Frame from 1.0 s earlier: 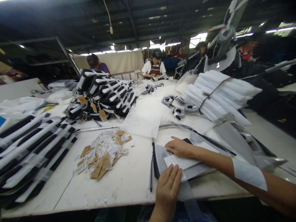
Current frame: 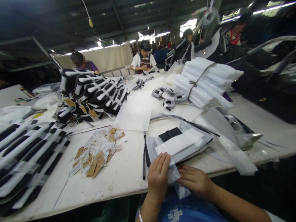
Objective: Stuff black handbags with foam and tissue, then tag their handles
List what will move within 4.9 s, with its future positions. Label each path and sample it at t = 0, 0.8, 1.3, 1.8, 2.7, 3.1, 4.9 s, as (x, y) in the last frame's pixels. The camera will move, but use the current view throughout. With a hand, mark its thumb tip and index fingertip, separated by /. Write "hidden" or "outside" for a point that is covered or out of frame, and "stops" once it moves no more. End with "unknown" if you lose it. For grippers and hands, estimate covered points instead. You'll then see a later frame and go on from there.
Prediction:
left hand: (162, 166)/(169, 156) (162, 165)/(170, 155) (172, 173)/(170, 156) (164, 166)/(171, 158) (166, 165)/(169, 160) (162, 165)/(164, 159) (160, 163)/(166, 155)
right hand: (183, 183)/(176, 182) (196, 202)/(184, 186) (174, 161)/(169, 160) (189, 194)/(177, 190) (175, 157)/(166, 160) (164, 151)/(164, 152) (254, 113)/(255, 118)

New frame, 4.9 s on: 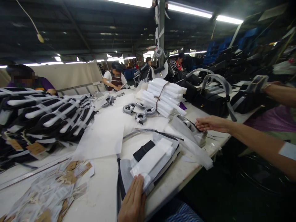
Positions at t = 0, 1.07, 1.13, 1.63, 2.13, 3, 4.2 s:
black handbag wrapped in foam and tissue: (152, 160) (151, 160) (151, 160) (145, 163) (148, 166) stops
left hand: (137, 191)/(142, 178) (139, 192)/(143, 177) (139, 192)/(143, 177) (138, 191)/(142, 178) (138, 190)/(141, 180) (138, 192)/(143, 185) (139, 193)/(144, 186)
right hand: (198, 117)/(200, 121) (219, 150)/(211, 149) (215, 152)/(206, 152) (156, 177)/(158, 174) (141, 172)/(141, 173) (141, 173)/(137, 172) (134, 174)/(121, 157)

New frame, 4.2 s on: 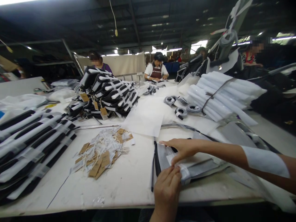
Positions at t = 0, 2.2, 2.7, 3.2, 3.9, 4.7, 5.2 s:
black handbag wrapped in foam and tissue: (190, 160) (181, 147) (183, 144) (205, 156) (212, 177) (215, 163) (217, 171)
coiled black strap in tissue: (181, 113) (181, 113) (200, 114) (237, 117) (168, 125) (165, 116) (165, 121)
left hand: (177, 178)/(182, 175) (160, 129)/(161, 129) (160, 122)/(159, 126) (184, 107)/(184, 122) (212, 121)/(190, 120) (206, 120)/(192, 119) (209, 123)/(191, 123)
right hand: (171, 160)/(159, 141) (208, 118)/(201, 114) unknown

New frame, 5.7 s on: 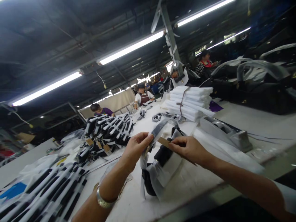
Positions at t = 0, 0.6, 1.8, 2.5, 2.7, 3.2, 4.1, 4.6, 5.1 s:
black handbag wrapped in foam and tissue: (162, 165) (170, 163) (159, 170) (162, 169) (162, 169) (165, 168) (164, 168) (167, 164) (165, 162)
coiled black strap in tissue: (153, 142) (156, 140) (151, 146) hidden hidden hidden (148, 147) stops
brown and white paper strip: (168, 145) (151, 134) (160, 138) (157, 138) (156, 139) (157, 138) (155, 138) (153, 140) (156, 139)
left hand: (155, 135)/(155, 138) (157, 138)/(155, 137) (156, 138)/(154, 136) (158, 142)/(157, 140) (157, 142)/(158, 141) (154, 142)/(156, 138) (155, 142)/(154, 136) (158, 143)/(153, 139) (160, 143)/(156, 139)
right hand: (168, 145)/(170, 150) (157, 140)/(157, 141) (165, 140)/(159, 138) (159, 138)/(157, 141) (158, 139)/(159, 143) (157, 140)/(158, 146) (158, 141)/(154, 143) (183, 134)/(180, 133) (231, 122)/(231, 131)

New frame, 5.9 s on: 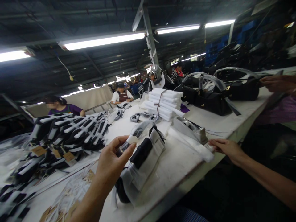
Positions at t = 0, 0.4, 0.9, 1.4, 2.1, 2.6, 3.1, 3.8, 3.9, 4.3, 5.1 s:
black handbag wrapped in foam and tissue: (141, 165) (142, 165) (137, 171) (137, 171) (139, 170) (143, 163) (144, 157) stops
coiled black strap in tissue: (125, 148) (130, 150) (130, 153) (133, 152) (133, 152) (137, 151) (136, 146) stops
brown and white paper strip: (132, 140) (137, 141) (137, 143) (137, 143) (137, 143) (138, 142) (132, 141) stops
brown hang tag with string: hidden hidden hidden hidden hidden hidden hidden (80, 191) (74, 186) (60, 179) (157, 180)
left hand: (136, 143)/(131, 139) (138, 146)/(135, 140) (137, 151)/(136, 141) (139, 151)/(137, 143) (139, 150)/(137, 143) (140, 152)/(127, 131) (92, 179)/(91, 176) (86, 172)/(85, 169) (74, 164)/(75, 164) (58, 146)/(62, 145) (107, 151)/(111, 151)
right hand: (208, 138)/(210, 141) (173, 151)/(171, 152) (138, 143)/(143, 153) (138, 145)/(145, 154) (146, 142)/(146, 128) (138, 139)/(137, 134) (152, 166)/(149, 159) (142, 175)/(136, 172) (134, 179)/(129, 177) (97, 174)/(94, 159) (143, 170)/(142, 170)

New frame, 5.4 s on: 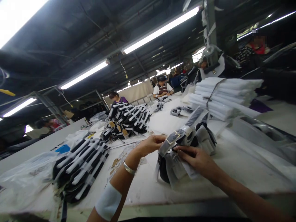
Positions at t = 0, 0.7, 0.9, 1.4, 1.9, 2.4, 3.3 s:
brown hang tag with string: (187, 166) (178, 169) (174, 167) (162, 150) (156, 149) (157, 155) (148, 176)
left hand: (171, 147)/(172, 144) (156, 142)/(156, 147) (149, 145)/(153, 146) (156, 151)/(158, 146) (156, 152)/(156, 146) (157, 158)/(162, 151) (145, 181)/(145, 183)
right hand: (177, 151)/(173, 149) (176, 161)/(172, 153) (177, 165)/(170, 161) (164, 153)/(159, 153) (157, 151)/(156, 151) (162, 156)/(154, 152) (165, 157)/(161, 155)

